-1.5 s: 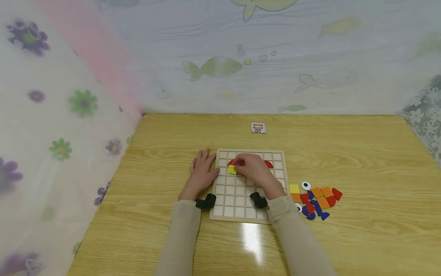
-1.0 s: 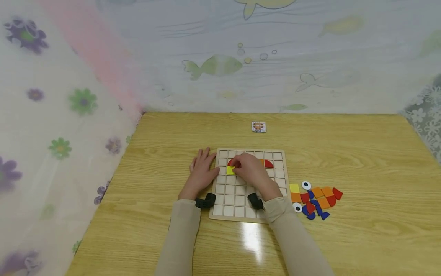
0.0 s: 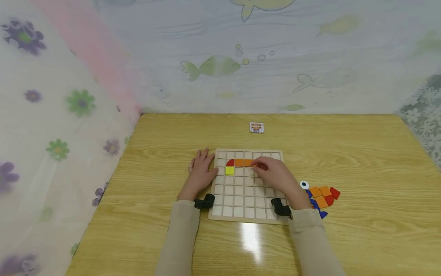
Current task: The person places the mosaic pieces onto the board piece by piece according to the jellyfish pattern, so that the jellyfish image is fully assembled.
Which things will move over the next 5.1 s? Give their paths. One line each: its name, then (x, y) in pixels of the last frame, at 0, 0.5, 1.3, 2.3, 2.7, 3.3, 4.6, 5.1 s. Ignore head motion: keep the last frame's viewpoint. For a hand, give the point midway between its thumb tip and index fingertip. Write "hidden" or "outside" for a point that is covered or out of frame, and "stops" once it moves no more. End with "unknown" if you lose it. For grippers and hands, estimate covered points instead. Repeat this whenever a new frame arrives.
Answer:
round white eye tile: (304, 185) (304, 184) (305, 184) (303, 183) (303, 178) (291, 172) (240, 170) (240, 170)
right hand: (249, 167) (273, 170) (298, 179) (298, 182) (298, 178) (286, 170) (239, 168) (238, 169)

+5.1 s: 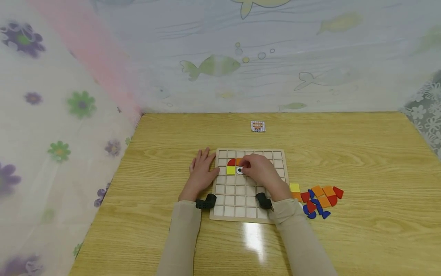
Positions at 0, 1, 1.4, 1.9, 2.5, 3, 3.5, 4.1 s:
round white eye tile: (298, 207) (298, 207) (298, 207) (298, 207) (298, 207) (299, 206) (292, 196) (270, 177)
right hand: (239, 169) (254, 165) (263, 172) (282, 189) (295, 206) (294, 207) (288, 195) (267, 176)

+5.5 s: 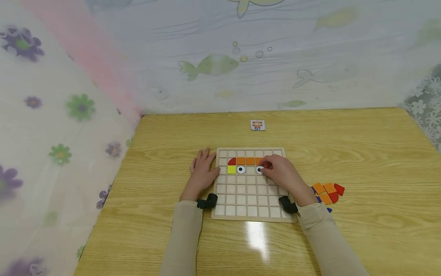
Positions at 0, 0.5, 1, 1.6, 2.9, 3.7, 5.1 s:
yellow square tile: (295, 183) (295, 183) (295, 183) (295, 183) (296, 183) (293, 174) (270, 170)
right hand: (258, 168) (259, 165) (270, 167) (287, 172) (292, 183) (289, 173) (269, 168)

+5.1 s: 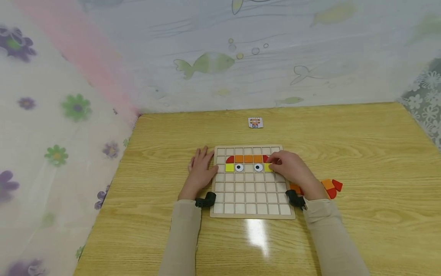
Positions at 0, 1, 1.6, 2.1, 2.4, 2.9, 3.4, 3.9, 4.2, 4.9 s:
red quarter-circle tile: (304, 189) (304, 189) (304, 189) (304, 189) (304, 189) (303, 188) (305, 185) (293, 175) (274, 175) (239, 175)
right hand: (266, 165) (268, 162) (286, 161) (301, 174) (301, 186) (298, 188) (298, 186) (286, 177) (268, 177) (237, 175)

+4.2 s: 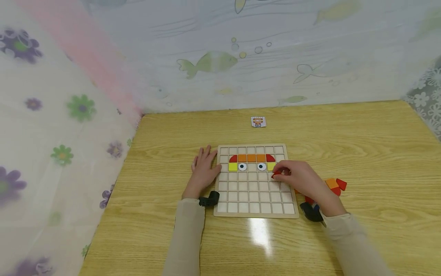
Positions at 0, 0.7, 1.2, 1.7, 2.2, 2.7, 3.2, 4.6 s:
red quarter-circle tile: (277, 174) (242, 175) (233, 175) stops
right hand: (271, 176) (240, 174) (232, 173) (232, 175) (231, 176) (234, 172) (250, 174) (290, 181)

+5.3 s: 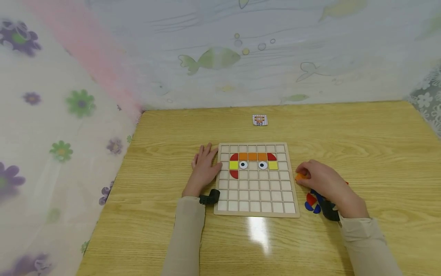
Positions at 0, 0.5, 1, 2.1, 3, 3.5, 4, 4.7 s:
orange square tile: (300, 177) (296, 171) (285, 175) (243, 174) stops
right hand: (295, 178) (290, 173) (277, 175) (241, 171) (243, 171) (260, 171) (278, 172) (314, 177)

